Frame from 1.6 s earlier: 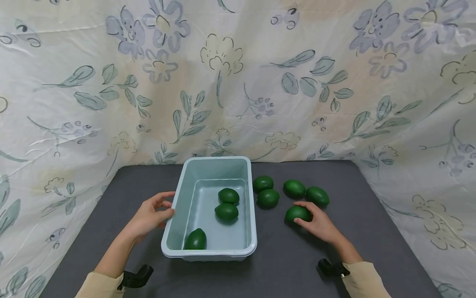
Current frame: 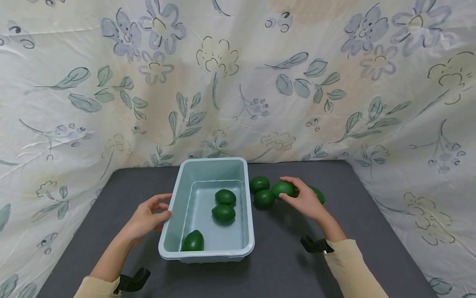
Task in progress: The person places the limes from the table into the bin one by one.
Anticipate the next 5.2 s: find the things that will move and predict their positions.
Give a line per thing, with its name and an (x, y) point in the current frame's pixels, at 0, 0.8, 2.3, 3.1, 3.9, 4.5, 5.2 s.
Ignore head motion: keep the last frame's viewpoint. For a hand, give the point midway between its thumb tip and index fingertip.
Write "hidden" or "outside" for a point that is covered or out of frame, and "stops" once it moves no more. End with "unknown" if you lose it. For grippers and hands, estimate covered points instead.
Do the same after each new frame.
green lime: (283, 190) (269, 178) (226, 171) (209, 173) (201, 175) (215, 196) (215, 196)
right hand: (283, 187) (268, 175) (223, 168) (205, 171) (197, 173) (208, 164) (231, 164)

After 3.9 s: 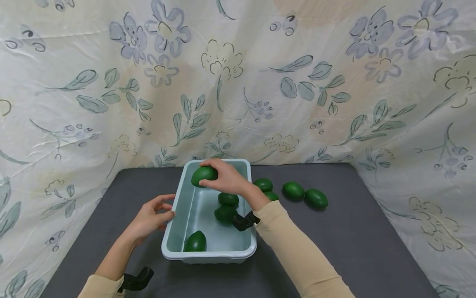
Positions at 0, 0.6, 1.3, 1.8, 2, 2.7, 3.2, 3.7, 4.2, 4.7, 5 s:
green lime: (205, 176) (218, 198) stops
right hand: (200, 174) (211, 166) (234, 165) (255, 170) (261, 173) (270, 189) (271, 193) (269, 198) stops

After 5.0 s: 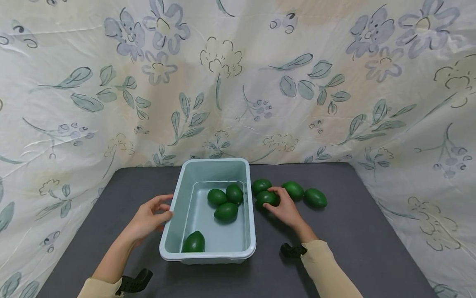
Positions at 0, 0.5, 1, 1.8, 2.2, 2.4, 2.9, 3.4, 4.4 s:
green lime: (267, 199) (266, 195) (265, 190) (269, 175) (269, 169) (267, 167) (256, 162) (240, 163) (215, 171)
right hand: (268, 198) (268, 194) (268, 188) (271, 174) (270, 167) (268, 165) (257, 161) (240, 161) (214, 169)

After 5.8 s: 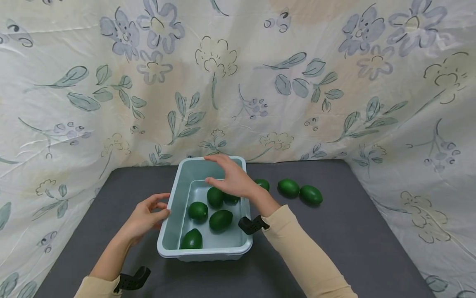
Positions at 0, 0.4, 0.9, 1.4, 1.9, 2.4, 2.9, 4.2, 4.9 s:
green lime: (262, 185) (262, 185) (262, 185) (262, 185) (262, 185) (262, 185) (259, 186) (261, 178) (260, 167)
right hand: (206, 169) (222, 164) (244, 160) (253, 167) (256, 175) (259, 180) (259, 184) (262, 176) (261, 166)

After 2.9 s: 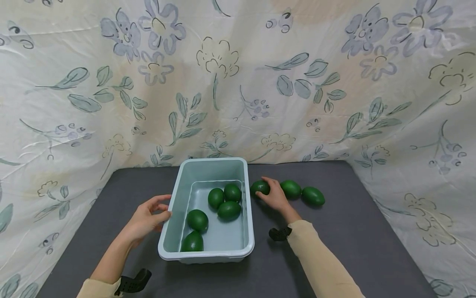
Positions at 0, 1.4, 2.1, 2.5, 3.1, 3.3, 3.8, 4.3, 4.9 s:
green lime: (260, 189) (262, 180) (262, 170) (260, 165) (250, 160) (245, 159) (230, 162) (221, 168) (213, 178)
right hand: (261, 185) (264, 178) (263, 168) (261, 163) (251, 158) (246, 158) (233, 160) (223, 165) (217, 174)

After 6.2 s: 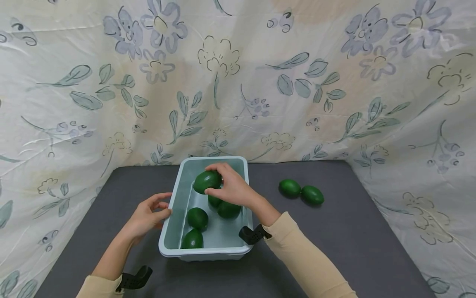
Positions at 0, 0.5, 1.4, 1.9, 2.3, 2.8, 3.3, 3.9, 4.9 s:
green lime: (207, 182) (214, 225) stops
green lime: (290, 188) (290, 188) (290, 188) (290, 188) (290, 188) (290, 188) (290, 188) (288, 185) (284, 179)
right hand: (207, 181) (208, 173) (250, 167) (269, 166) (278, 168) (284, 176) (285, 180) (287, 183) (282, 177)

